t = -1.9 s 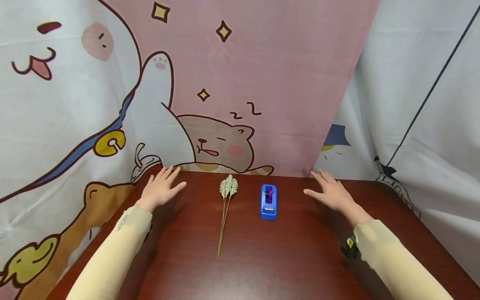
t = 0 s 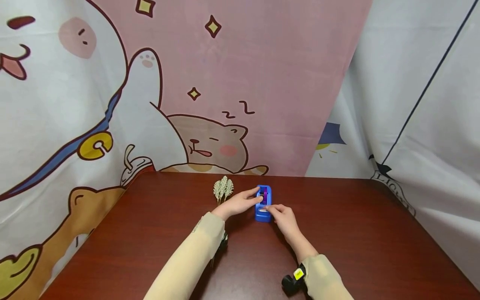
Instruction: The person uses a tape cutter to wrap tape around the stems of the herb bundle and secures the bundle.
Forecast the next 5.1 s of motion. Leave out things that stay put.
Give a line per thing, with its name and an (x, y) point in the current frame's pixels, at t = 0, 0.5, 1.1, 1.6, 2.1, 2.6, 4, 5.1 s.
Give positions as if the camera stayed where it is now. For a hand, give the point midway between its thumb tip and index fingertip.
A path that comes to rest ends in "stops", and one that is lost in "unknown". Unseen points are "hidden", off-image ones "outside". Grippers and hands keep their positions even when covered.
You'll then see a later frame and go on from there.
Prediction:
right hand: (271, 208) (271, 207) (268, 208) (268, 208) (268, 206) (269, 208) (270, 222) (269, 231)

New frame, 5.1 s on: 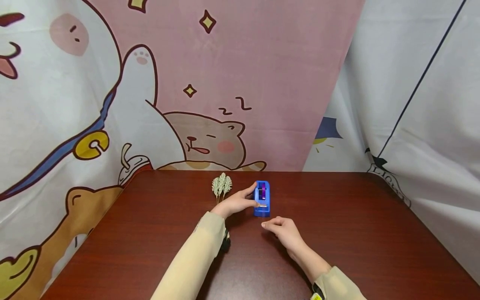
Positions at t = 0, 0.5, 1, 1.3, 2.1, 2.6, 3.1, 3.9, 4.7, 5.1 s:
dried herb bundle: (221, 196) (221, 196) (221, 196) (221, 196) (221, 196) (221, 196) (221, 196) (221, 196) (221, 206) (222, 205)
left hand: (263, 193) (264, 193) (264, 193) (264, 193) (264, 194) (264, 194) (264, 193) (224, 197) (225, 224) (225, 226)
right hand: (267, 226) (267, 228) (268, 233) (268, 234) (269, 238) (269, 241) stops

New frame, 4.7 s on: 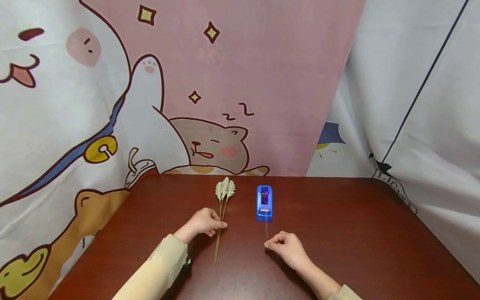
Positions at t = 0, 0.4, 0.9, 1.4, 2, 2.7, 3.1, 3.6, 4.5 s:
left hand: (228, 227) (227, 229) (228, 230) (228, 228) (226, 225) (229, 216) (232, 206) stops

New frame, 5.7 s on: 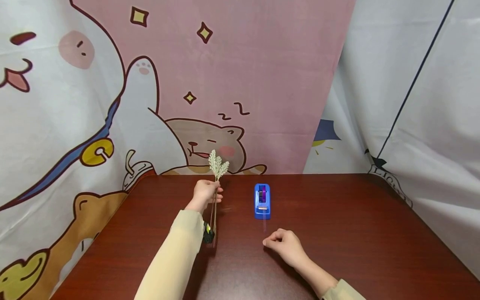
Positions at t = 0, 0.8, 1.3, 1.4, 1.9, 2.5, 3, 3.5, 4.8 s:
dried herb bundle: (216, 187) (204, 183) (199, 218) (202, 223) (231, 244) (267, 237) (277, 230) (282, 232) (283, 231)
left hand: (225, 185) (208, 189) (198, 221) (201, 228) (224, 245) (259, 238) (263, 230) (264, 232) (265, 235)
right hand: (270, 244) (270, 244) (271, 239) (272, 237) (270, 228) (271, 226) (271, 228) (268, 239) (268, 239)

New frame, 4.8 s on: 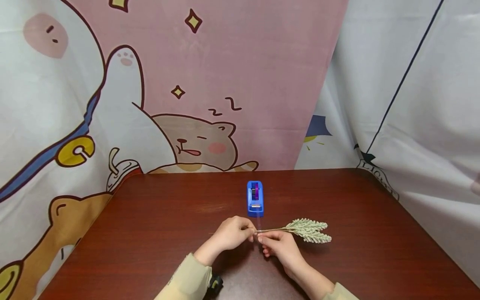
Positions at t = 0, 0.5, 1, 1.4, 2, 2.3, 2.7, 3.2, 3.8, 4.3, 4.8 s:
right hand: (263, 238) (264, 235) (264, 232) (265, 232) (264, 232) (263, 233) (264, 242) (273, 227) (274, 240) stops

